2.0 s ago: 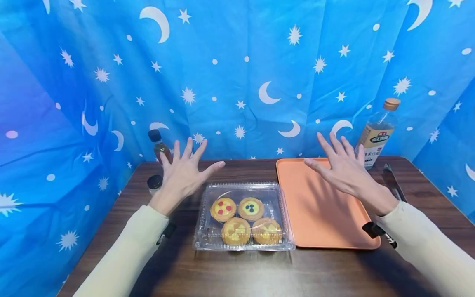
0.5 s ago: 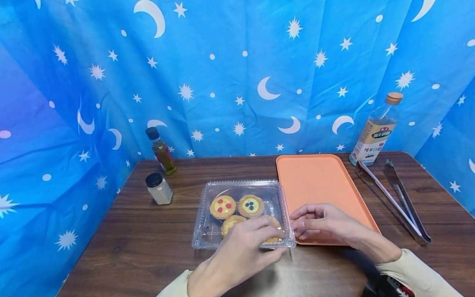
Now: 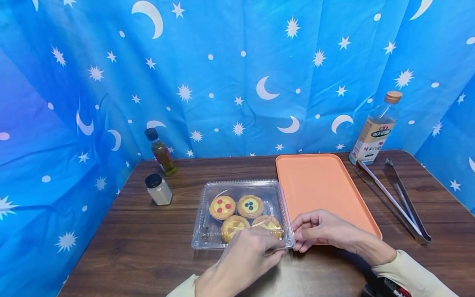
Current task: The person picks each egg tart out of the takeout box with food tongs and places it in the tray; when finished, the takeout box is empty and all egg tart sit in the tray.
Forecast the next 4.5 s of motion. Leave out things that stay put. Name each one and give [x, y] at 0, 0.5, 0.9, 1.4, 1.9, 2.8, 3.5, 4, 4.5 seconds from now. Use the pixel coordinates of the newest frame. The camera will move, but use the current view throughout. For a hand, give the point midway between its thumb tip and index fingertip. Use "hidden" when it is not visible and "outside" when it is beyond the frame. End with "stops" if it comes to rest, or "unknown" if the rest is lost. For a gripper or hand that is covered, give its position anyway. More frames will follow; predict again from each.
clear plastic takeout box: [242, 214] [240, 209] [239, 207] [238, 202] [238, 201] [238, 200] stops
left hand: [288, 248] [285, 239] [284, 234] [279, 229] [277, 228] [276, 224] [273, 221] [247, 221] [220, 214]
right hand: [296, 235] [294, 236] [291, 232] [287, 229] [287, 229] [286, 223] [285, 218] stops

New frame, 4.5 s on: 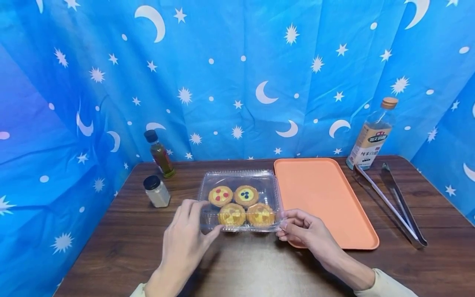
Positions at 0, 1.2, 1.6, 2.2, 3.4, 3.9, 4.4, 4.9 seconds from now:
left hand: [219, 216] [206, 217] [203, 219] [201, 220] [200, 209] [196, 186] [196, 158] [200, 137]
right hand: [283, 219] [282, 219] [282, 218] [282, 221] [283, 219] [285, 222] [287, 226] [289, 229]

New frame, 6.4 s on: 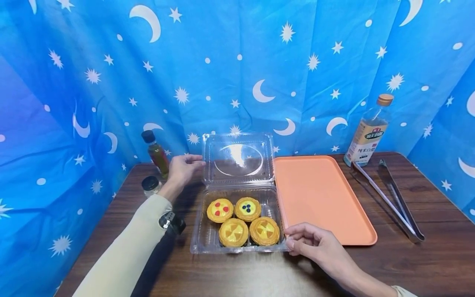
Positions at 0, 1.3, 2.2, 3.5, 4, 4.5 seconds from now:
left hand: [206, 161] [208, 170] [203, 177] [204, 199] stops
right hand: [289, 236] [289, 235] [289, 235] [289, 234] [309, 210] [357, 175]

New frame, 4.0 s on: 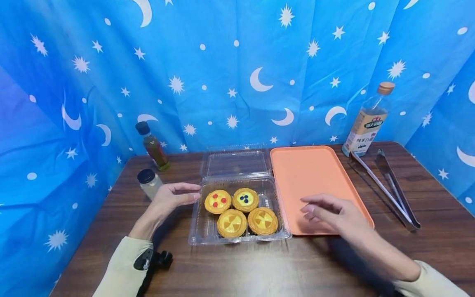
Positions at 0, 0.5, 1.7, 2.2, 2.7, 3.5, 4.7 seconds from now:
metal food tongs: [387, 189] [387, 189] [388, 190] [389, 190] [389, 189] [396, 172] [346, 166]
right hand: [308, 202] [357, 166] [392, 171] [391, 179] [393, 181] [406, 175] [352, 168]

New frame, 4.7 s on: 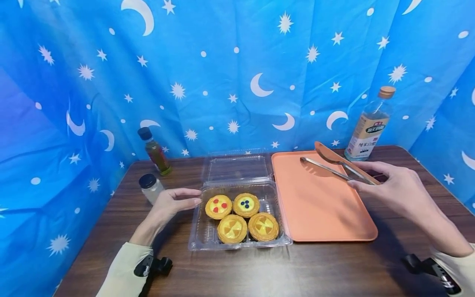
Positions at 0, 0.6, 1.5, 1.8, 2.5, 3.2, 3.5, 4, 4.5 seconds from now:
metal food tongs: [347, 171] [319, 180] [275, 192] [264, 195] [249, 201] stops
right hand: [354, 173] [324, 179] [279, 192] [268, 195] [253, 200] [249, 201] [249, 202] stops

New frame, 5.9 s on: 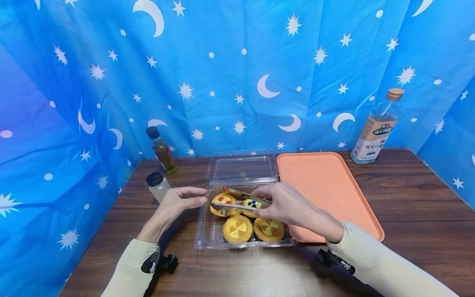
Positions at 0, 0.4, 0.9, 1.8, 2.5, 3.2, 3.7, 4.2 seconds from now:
metal food tongs: [253, 203] [256, 201] [267, 191] [295, 167] [309, 161] [313, 164] stops
egg tart with red berries: [223, 205] [226, 201] [235, 187] [266, 160] [285, 153] [289, 156] stops
right hand: [256, 204] [259, 202] [274, 193] [300, 169] [315, 162] [317, 166] stops

